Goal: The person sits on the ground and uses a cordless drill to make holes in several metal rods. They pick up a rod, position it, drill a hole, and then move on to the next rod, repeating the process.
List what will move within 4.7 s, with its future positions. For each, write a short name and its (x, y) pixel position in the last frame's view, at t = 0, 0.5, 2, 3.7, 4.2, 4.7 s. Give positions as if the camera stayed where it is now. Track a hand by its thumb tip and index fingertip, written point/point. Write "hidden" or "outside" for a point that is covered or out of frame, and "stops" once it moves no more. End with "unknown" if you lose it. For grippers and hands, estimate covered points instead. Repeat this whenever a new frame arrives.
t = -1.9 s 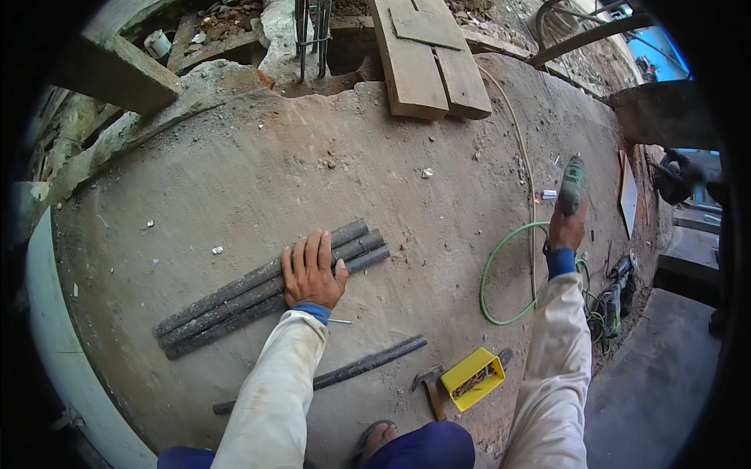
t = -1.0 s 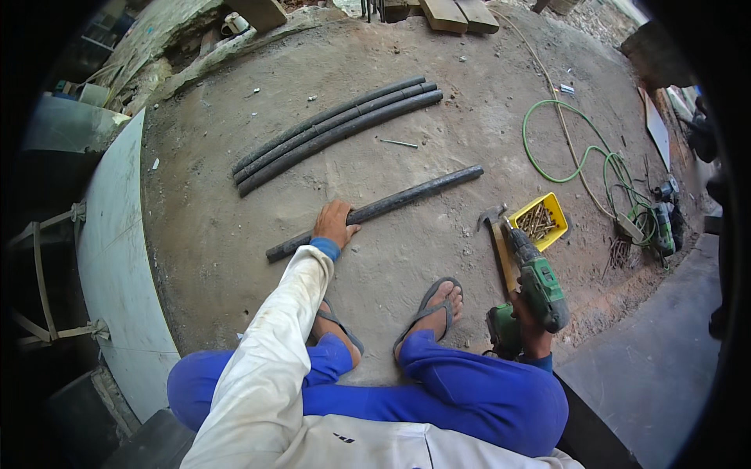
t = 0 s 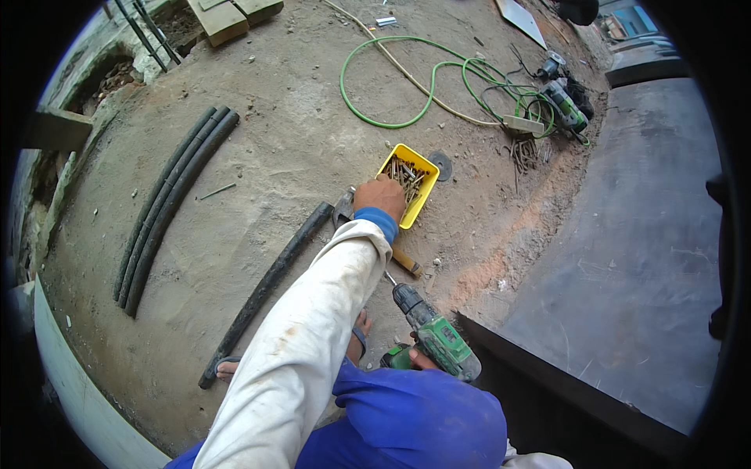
green cordless drill: (439, 338) (444, 332) (444, 323) (338, 337) (331, 345) (321, 345)
yellow box of screws: (407, 183) (388, 208) (376, 239) stops
long brass screw: hidden hidden (310, 274) (269, 299) (267, 302) (260, 300)
silver socket bit: (391, 279) (397, 275) (352, 273) hidden hidden hidden
left hand: (391, 197)/(386, 194) (371, 238)/(360, 240) (275, 266)/(278, 255) (279, 296)/(279, 300) (276, 299)/(275, 304) (269, 297)/(268, 302)
right hand: (417, 346)/(422, 334) (421, 342)/(426, 330) (412, 348)/(415, 326) (332, 358)/(304, 333) (328, 360)/(314, 343) (312, 366)/(302, 339)

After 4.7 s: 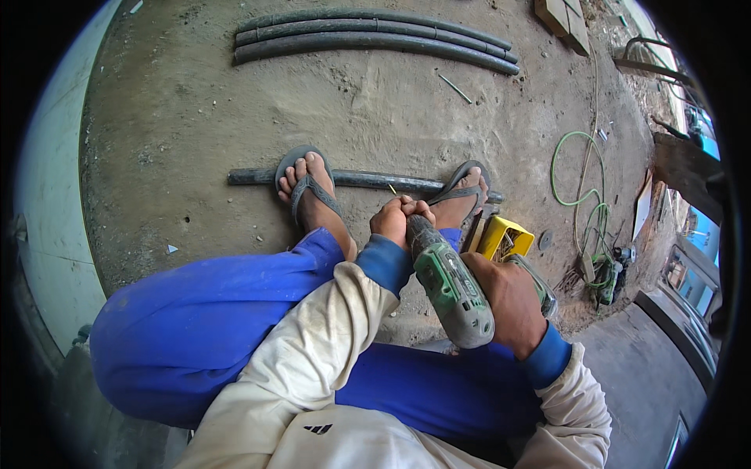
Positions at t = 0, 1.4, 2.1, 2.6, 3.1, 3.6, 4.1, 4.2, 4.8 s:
green cordless drill: (448, 284) (433, 298) (433, 299) (433, 300) (434, 299) (434, 298) (434, 298) (434, 298) (430, 292)
left hand: (403, 198)/(403, 201) (431, 234)/(435, 248) (430, 234)/(434, 248) (429, 232)/(434, 246) (430, 230)/(434, 244) (430, 229)/(435, 244) (430, 230)/(435, 244) (430, 231)/(435, 246) (426, 227)/(431, 240)

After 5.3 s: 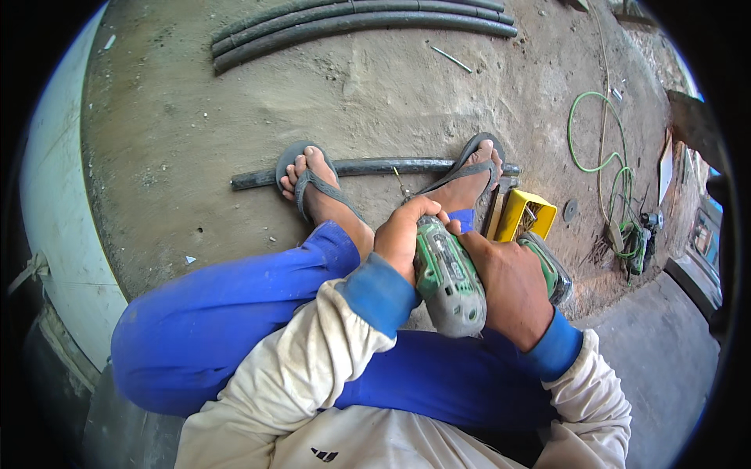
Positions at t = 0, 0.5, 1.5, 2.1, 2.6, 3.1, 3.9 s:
green cordless drill: (446, 270) (437, 230) (395, 262) (388, 259) (392, 260) (392, 259) (386, 267)
silver socket bit: (406, 193) (398, 196) (383, 201) stops
left hand: (432, 202)/(441, 216) (428, 193)/(450, 208) (406, 223)/(392, 254) (403, 213)/(375, 240) (400, 217)/(374, 240) (404, 214)/(378, 243) (401, 218)/(368, 250)
right hand: (462, 274)/(470, 250) (449, 260)/(460, 239) (446, 252)/(447, 253) (439, 253)/(438, 250) (447, 252)/(444, 252) (442, 251)/(439, 253) (434, 253)/(433, 256)

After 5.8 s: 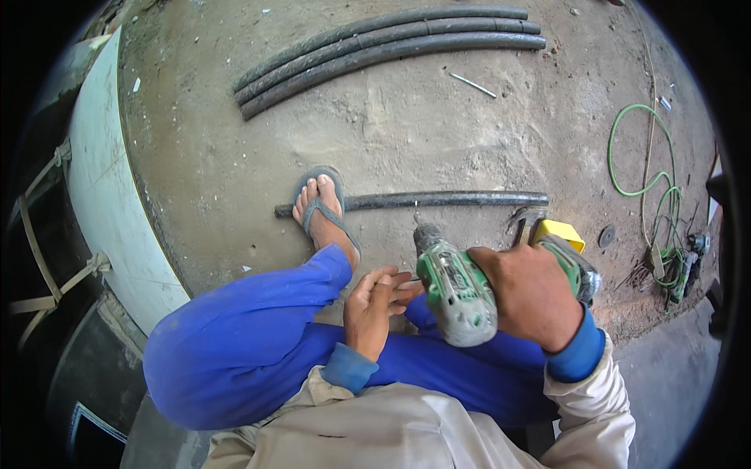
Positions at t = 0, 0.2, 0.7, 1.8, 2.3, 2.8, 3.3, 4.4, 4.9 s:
green cordless drill: (453, 287) (486, 309) (556, 335) (544, 299) (536, 264) (564, 300) (549, 326) (515, 271) (516, 258)
left hand: (387, 268)/(396, 262) (395, 294)/(397, 277) (416, 201)/(413, 171) (456, 267)/(459, 233) (463, 226)/(492, 231) (501, 265)/(507, 215) (521, 330)/(505, 219) (447, 217)/(469, 220) (446, 207)/(471, 211)
right hand: (478, 293)/(482, 268) (503, 324)/(501, 296) (552, 358)/(564, 342) (515, 315)/(509, 285) (511, 291)/(512, 266) (529, 295)/(539, 273) (528, 306)/(553, 281) (494, 295)/(496, 267) (497, 294)/(490, 266)

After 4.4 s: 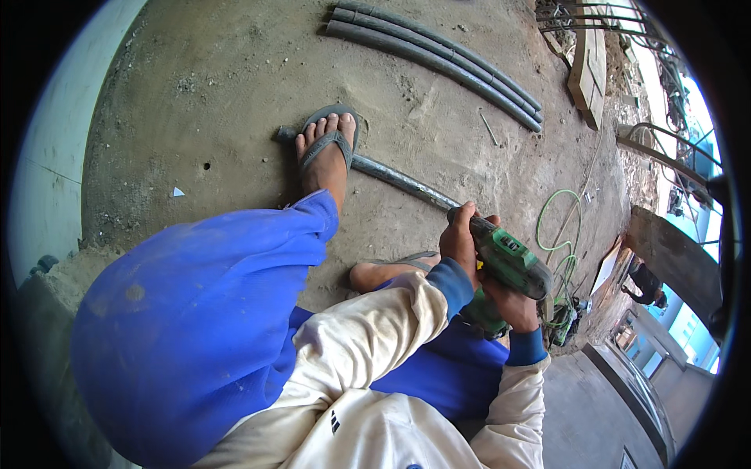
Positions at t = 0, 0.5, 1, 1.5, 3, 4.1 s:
green cordless drill: (507, 256) (517, 243) (494, 237) (488, 266) (505, 362) (464, 265)
silver socket bit: hidden hidden hidden hidden (591, 265) (509, 294)
left hand: (467, 202)/(476, 212) (461, 197)/(477, 207) (438, 194)/(462, 200) (456, 186)/(475, 190) (626, 261)/(613, 270) (456, 299)/(450, 275)
right hand: (479, 278)/(481, 256) (493, 271)/(492, 248) (481, 263)/(480, 244) (488, 301)/(499, 274) (486, 328)/(519, 319) (484, 332)/(506, 319)

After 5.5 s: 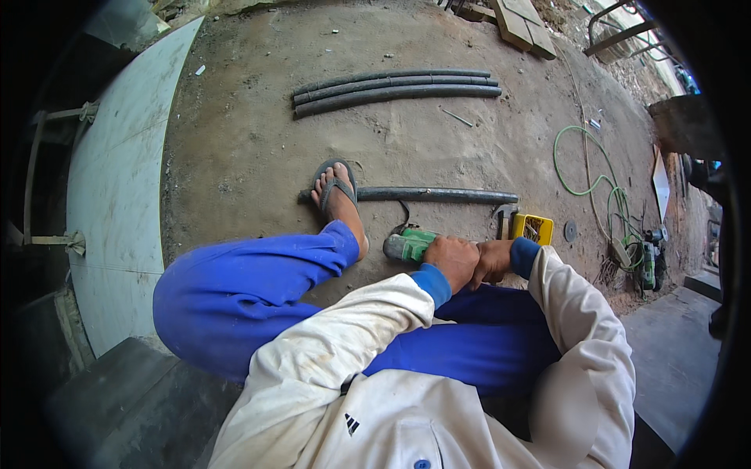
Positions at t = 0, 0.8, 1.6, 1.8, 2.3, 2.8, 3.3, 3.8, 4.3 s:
green cordless drill: (420, 246) (408, 228) (394, 217) (447, 209) (620, 250) (604, 258) (600, 244) (575, 238) (513, 220)
black pipe: (413, 193) (413, 193) (413, 193) (413, 194) (413, 197) (415, 203) (415, 200) (431, 176) (428, 156)
silver socket bit: hidden hidden (410, 129) (445, 113) (611, 138) (589, 156) (579, 149) (562, 144) (520, 152)
left hand: (466, 253)/(461, 252) (450, 229)/(446, 227) (426, 175)/(406, 182) (450, 140)/(453, 153) (399, 205)/(406, 189) (403, 212)/(413, 195) (407, 209)/(413, 192) (417, 186)/(427, 168) (401, 177)/(409, 159)
right hand: (469, 277)/(477, 275) (466, 236)/(472, 237) (468, 230)/(471, 171) (467, 225)/(476, 170) (587, 246)/(590, 209) (574, 259)/(575, 225) (568, 246)/(571, 216) (538, 235)/(548, 220) (505, 237)/(520, 210)

